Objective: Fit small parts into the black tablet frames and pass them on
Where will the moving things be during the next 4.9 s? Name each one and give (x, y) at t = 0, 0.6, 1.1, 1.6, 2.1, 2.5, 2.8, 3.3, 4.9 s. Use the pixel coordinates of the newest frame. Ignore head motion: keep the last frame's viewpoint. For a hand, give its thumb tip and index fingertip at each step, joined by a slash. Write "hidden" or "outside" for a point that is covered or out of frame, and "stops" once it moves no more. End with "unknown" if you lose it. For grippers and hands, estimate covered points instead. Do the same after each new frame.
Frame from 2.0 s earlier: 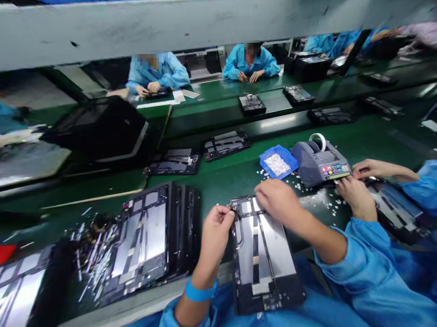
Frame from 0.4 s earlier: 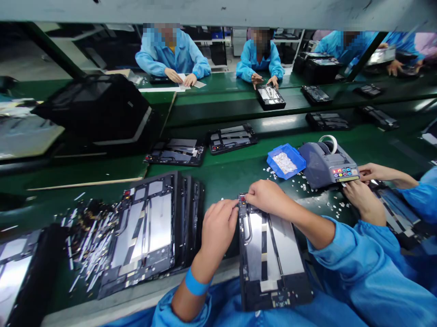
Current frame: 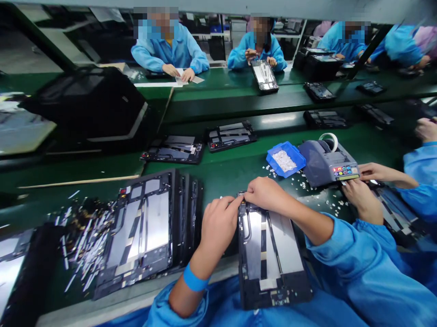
black tablet frame: (272, 252) (272, 251) (275, 248) (272, 243) (272, 247) (277, 261) (271, 255) stops
small piece of tape: hidden hidden hidden hidden (325, 188) (271, 202) hidden hidden hidden
left hand: (235, 208)/(242, 198) (229, 203)/(241, 197) (248, 196)/(241, 195) (252, 198)/(239, 196) (242, 201)/(234, 195) (274, 201)/(268, 201) (234, 203)/(233, 202) (242, 205)/(244, 209) (242, 200)/(239, 194)
right hand: (247, 194)/(251, 202) (253, 209)/(243, 206) (279, 195)/(269, 193) (352, 179)/(344, 187) (326, 187)/(323, 192) (273, 205)/(267, 209) (261, 200)/(253, 199) (258, 202)/(249, 200) (258, 201)/(249, 199)

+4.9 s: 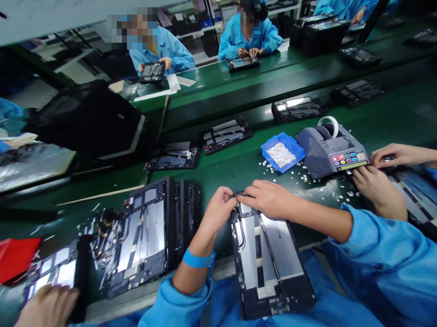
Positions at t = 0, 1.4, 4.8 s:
black tablet frame: (269, 254) (160, 209) (138, 238)
black tablet frame: (226, 134) (226, 134) (152, 159)
left hand: (235, 202)/(232, 196) (192, 261)/(201, 247) unknown
right hand: (251, 202)/(242, 200) (170, 180)/(172, 164) (164, 136)/(170, 130)

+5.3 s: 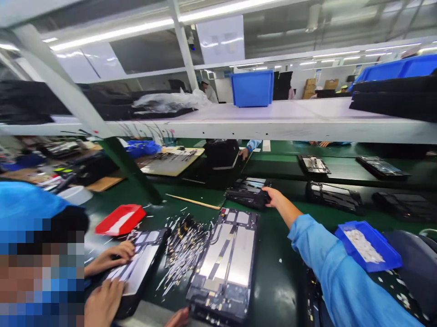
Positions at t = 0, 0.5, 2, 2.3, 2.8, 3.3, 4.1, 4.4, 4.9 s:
black tablet frame: (276, 196) (313, 202) outside outside outside outside outside outside outside

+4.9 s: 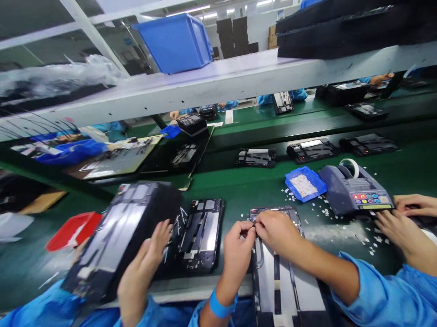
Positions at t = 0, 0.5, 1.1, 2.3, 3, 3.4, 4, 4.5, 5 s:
black tablet frame: (287, 274) (287, 274) (287, 274) (287, 277) (286, 278) (288, 278) (289, 275) (280, 263) (293, 278)
left hand: (252, 228)/(255, 229) (253, 228)/(254, 231) (254, 228)/(255, 230) (241, 223)/(244, 221) (247, 225)/(256, 218) (243, 225)/(257, 219) (257, 214)/(257, 214) (260, 211)/(255, 210) (278, 222)/(276, 217)
right hand: (260, 223)/(259, 226) (265, 218)/(263, 222) (262, 224)/(261, 226) (258, 213)/(265, 222) (262, 215)/(265, 221) (264, 218)/(261, 220) (297, 208)/(288, 204) (377, 204)/(374, 212) (319, 221)/(314, 223)

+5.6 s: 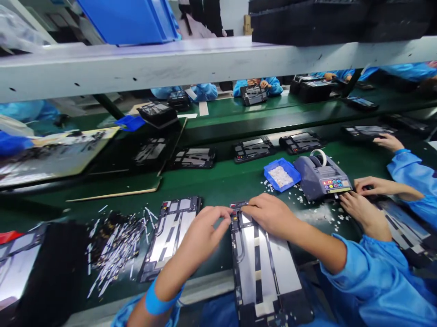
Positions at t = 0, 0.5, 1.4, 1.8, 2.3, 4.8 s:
black tablet frame: (266, 268) (267, 264) (269, 266) (268, 266) (163, 232) (163, 232)
left hand: (227, 218)/(228, 222) (233, 214)/(234, 218) (237, 210)/(237, 213) (236, 210)/(234, 206) (231, 222)/(225, 208) unknown
right hand: (252, 213)/(243, 211) (252, 213)/(243, 211) (252, 213)/(243, 211) (253, 212)/(244, 210) (270, 199)/(263, 193) unknown

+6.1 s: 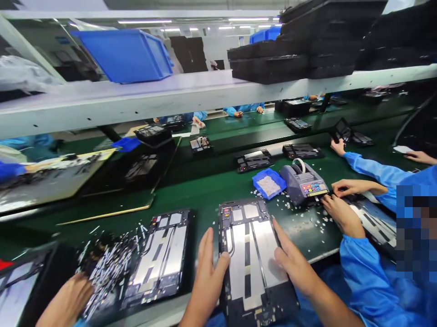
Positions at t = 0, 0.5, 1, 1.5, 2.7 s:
black tablet frame: (253, 259) (244, 255) (244, 262) stops
left hand: (224, 250)/(215, 230) (210, 224)/(216, 212) (214, 218)/(221, 219) (216, 221)/(220, 220) (222, 227)/(226, 228)
right hand: (273, 251)/(271, 221) (268, 232)/(267, 208) (224, 216)/(217, 219) (225, 218)/(224, 219) (230, 220)/(228, 225)

